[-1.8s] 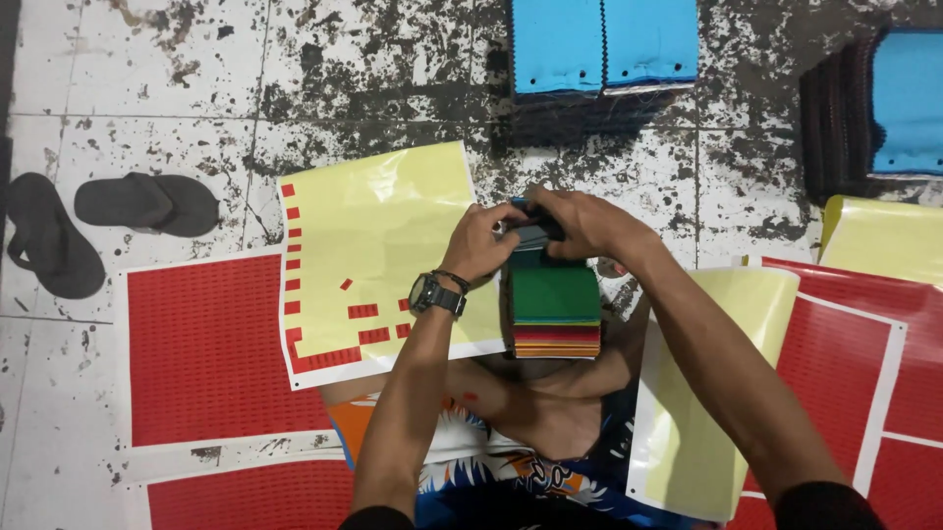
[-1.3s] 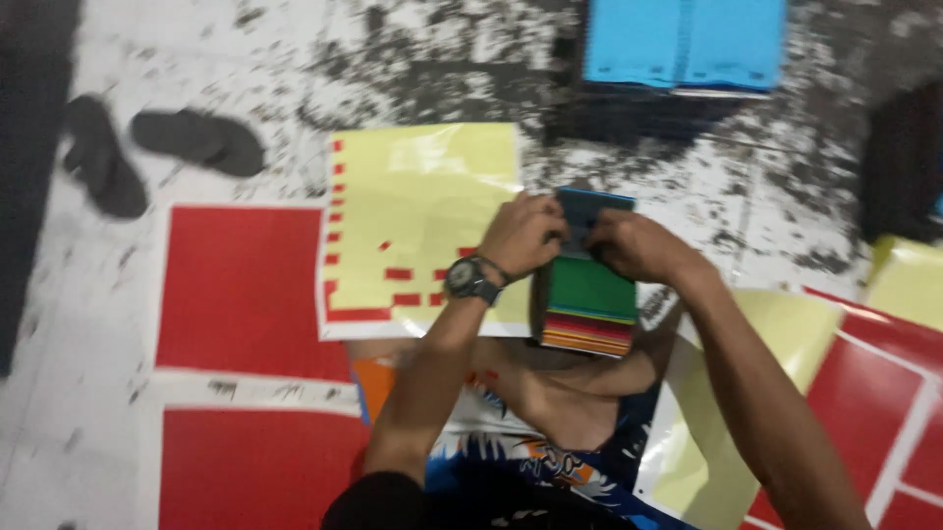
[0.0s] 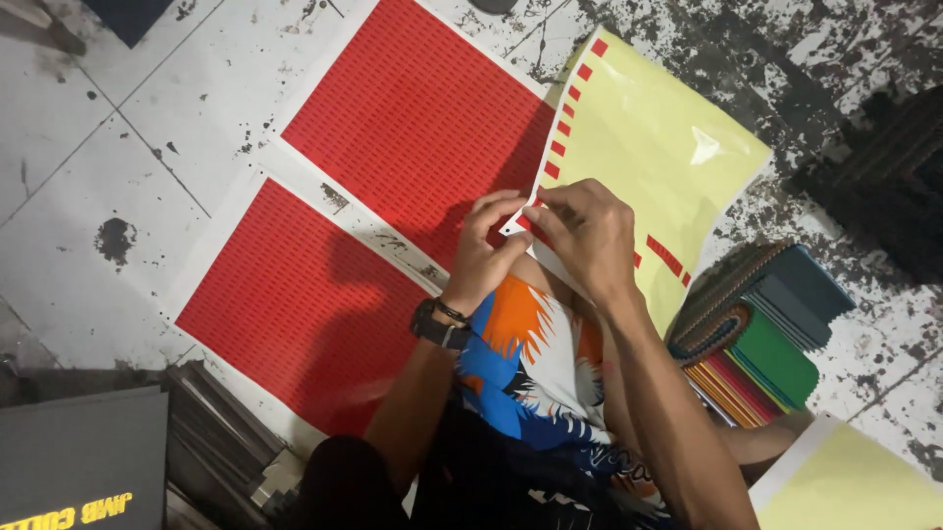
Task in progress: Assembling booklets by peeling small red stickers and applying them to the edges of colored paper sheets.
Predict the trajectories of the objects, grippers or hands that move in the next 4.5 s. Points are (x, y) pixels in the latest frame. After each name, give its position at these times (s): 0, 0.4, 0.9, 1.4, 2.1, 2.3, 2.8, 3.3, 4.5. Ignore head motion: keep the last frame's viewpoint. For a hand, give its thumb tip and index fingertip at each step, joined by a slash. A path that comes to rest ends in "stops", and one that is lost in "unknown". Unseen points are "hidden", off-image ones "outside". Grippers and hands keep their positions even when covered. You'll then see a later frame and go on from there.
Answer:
yellow sticker backing sheet: (641, 180) (632, 192) (632, 188) (639, 193) (657, 202) stops
left hand: (530, 240)/(530, 205) (534, 243)/(538, 205) (525, 231)/(510, 175) (550, 245)/(546, 227) (572, 284)/(560, 223) (563, 260)/(541, 215) (544, 263)/(543, 205) (565, 275)/(528, 204) (536, 262)/(510, 193)
right hand: (525, 211)/(536, 195) (532, 218)/(544, 200) (545, 215)/(559, 205) (558, 269)/(582, 244) (582, 288)/(588, 266) (569, 282)/(583, 246) (560, 267)/(571, 256) (568, 303)/(563, 265) (565, 233)/(589, 205)

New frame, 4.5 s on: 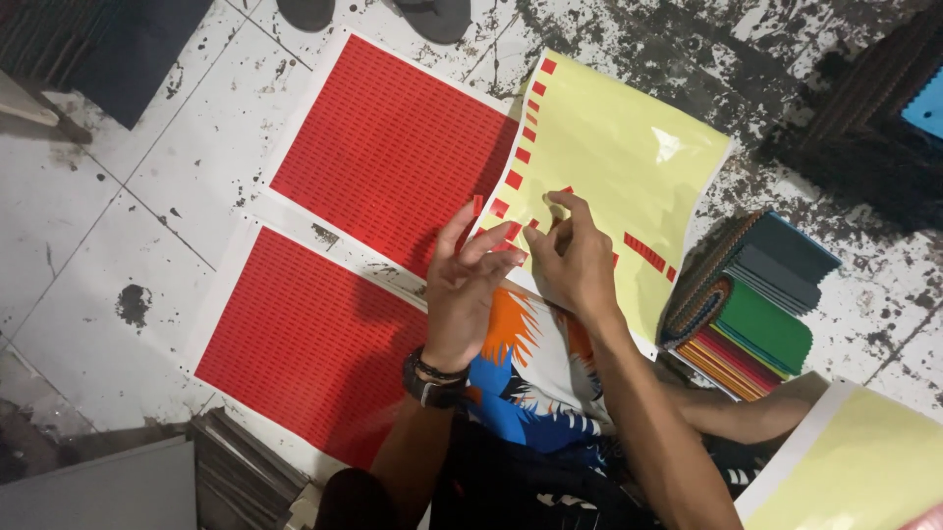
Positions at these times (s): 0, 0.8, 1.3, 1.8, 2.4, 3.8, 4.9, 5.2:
small red sticker: (477, 205) (480, 209) (481, 211) hidden hidden (436, 201) (460, 203) (458, 206)
left hand: (502, 264)/(468, 204) (509, 264)/(493, 204) (484, 254)/(476, 210) (494, 245)/(450, 204) (492, 241)/(448, 206) (473, 230)/(427, 201) (488, 237)/(455, 199) (494, 246)/(457, 207)
right hand: (531, 234)/(550, 203) (540, 218)/(539, 219) (542, 195)/(537, 208) (548, 211)/(529, 217) (562, 220)/(529, 213) (556, 226)/(530, 209) stops

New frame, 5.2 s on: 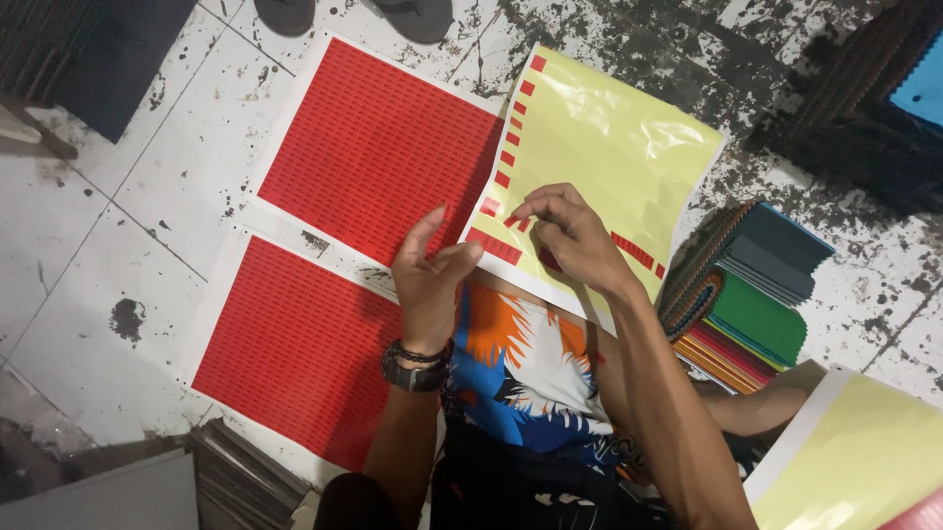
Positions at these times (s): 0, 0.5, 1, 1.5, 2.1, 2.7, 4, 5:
left hand: (479, 251)/(442, 213) (488, 250)/(449, 212) (482, 251)/(458, 210) (490, 246)/(452, 211) (507, 234)/(463, 191) (509, 256)/(457, 192) (499, 254)/(452, 199) (475, 246)/(426, 208)
right hand: (544, 229)/(516, 216) (544, 227)/(514, 215) (549, 229)/(518, 216) (549, 232)/(517, 219) (532, 244)/(509, 219) (513, 267)/(526, 251) stops

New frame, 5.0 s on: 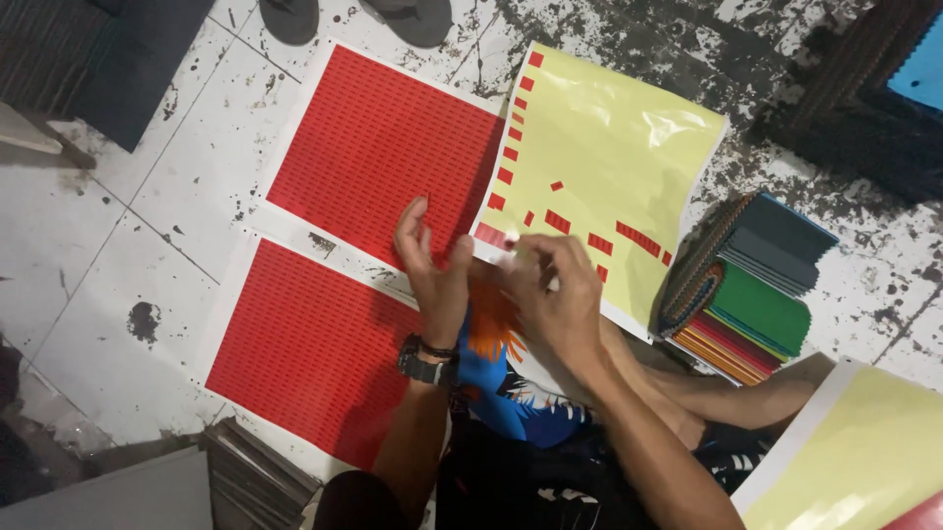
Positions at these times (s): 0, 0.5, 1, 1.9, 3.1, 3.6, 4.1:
left hand: (472, 237)/(424, 202) (499, 250)/(450, 196) (505, 250)/(451, 197) (377, 248)/(400, 193) (496, 239)/(455, 192) (391, 228)/(403, 191) (490, 234)/(441, 195)
right hand: (511, 261)/(521, 241) (496, 261)/(506, 239) (507, 265)/(511, 244) (483, 286)/(484, 268) (503, 245)/(507, 242) (453, 300)/(458, 284) (499, 241)/(511, 221)

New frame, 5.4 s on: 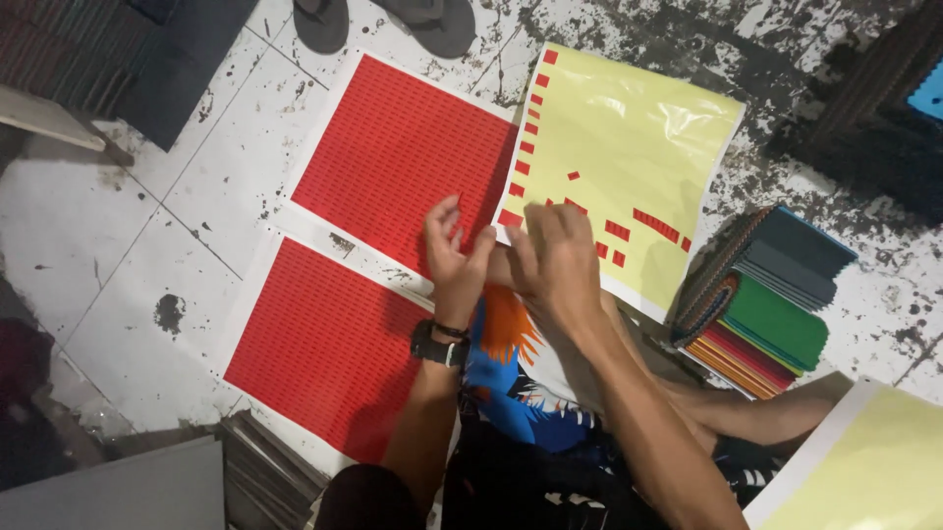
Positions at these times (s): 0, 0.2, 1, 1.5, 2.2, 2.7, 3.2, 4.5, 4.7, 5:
small red sticker: hidden hidden hidden (474, 160) (449, 190) (459, 168) (470, 146) (836, 260) (820, 241) (788, 222)
small red sticker: hidden hidden hidden (467, 262) (472, 296) (469, 275) (467, 254) hidden hidden hidden
small red sticker: hidden hidden hidden (481, 276) (478, 306) (479, 287) (480, 268) hidden hidden hidden
small red sticker: hidden hidden (511, 220) (503, 280) (485, 309) (493, 290) (501, 271) hidden hidden hidden
left hand: (494, 230)/(451, 197) (498, 230)/(458, 196) (500, 221)/(458, 186) (439, 202)/(468, 163) (462, 234)/(437, 195) (500, 229)/(454, 189) (440, 191)/(465, 149) (788, 236)/(790, 231) (766, 241)/(768, 236) (748, 230)/(757, 227)
right hand: (520, 225)/(532, 209) (514, 233)/(524, 220) (515, 229)/(524, 227) (528, 285)/(532, 280) (544, 227)/(551, 204) (508, 228)/(512, 230) (517, 296)/(525, 286) (847, 271)/(839, 267) (827, 253)/(820, 248) (798, 229)/(793, 231)

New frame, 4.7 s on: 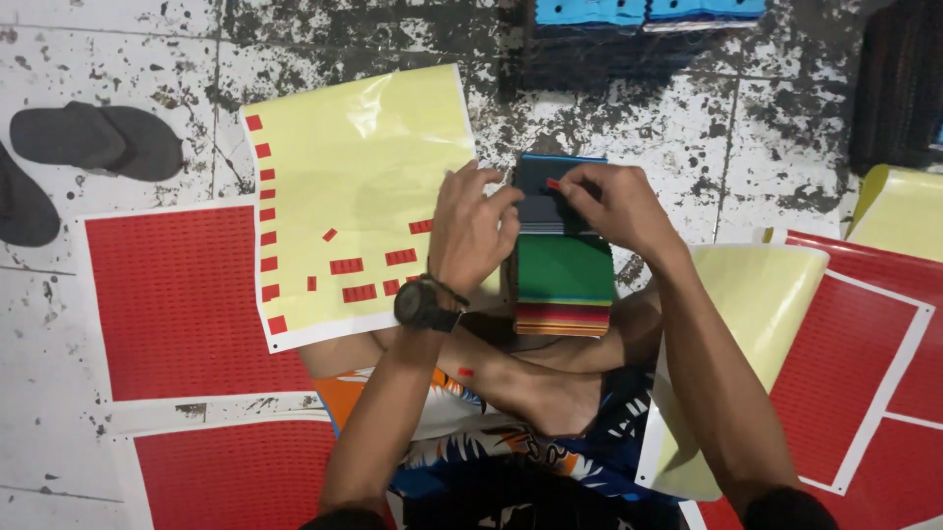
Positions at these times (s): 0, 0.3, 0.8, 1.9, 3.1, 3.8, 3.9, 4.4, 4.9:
small red sticker: (554, 184) (533, 171) hidden hidden hidden hidden hidden hidden hidden
small red sticker: hidden hidden hidden hidden (544, 188) (532, 173) (531, 172) hidden hidden
left hand: (512, 211)/(516, 201) (505, 198)/(513, 190) (513, 184)/(527, 176) (486, 186)/(502, 144) (510, 196)/(530, 148) (508, 193)/(528, 178) (506, 194)/(527, 182) (488, 186)/(506, 141) (499, 178)/(508, 134)
right hand: (564, 193)/(560, 189) (542, 174)/(544, 175) (548, 191)/(552, 187) (571, 230)/(568, 220) (553, 198)/(555, 195) (542, 180)/(546, 188) (544, 185)/(549, 188) (565, 177)/(568, 173) (554, 197)/(545, 190)

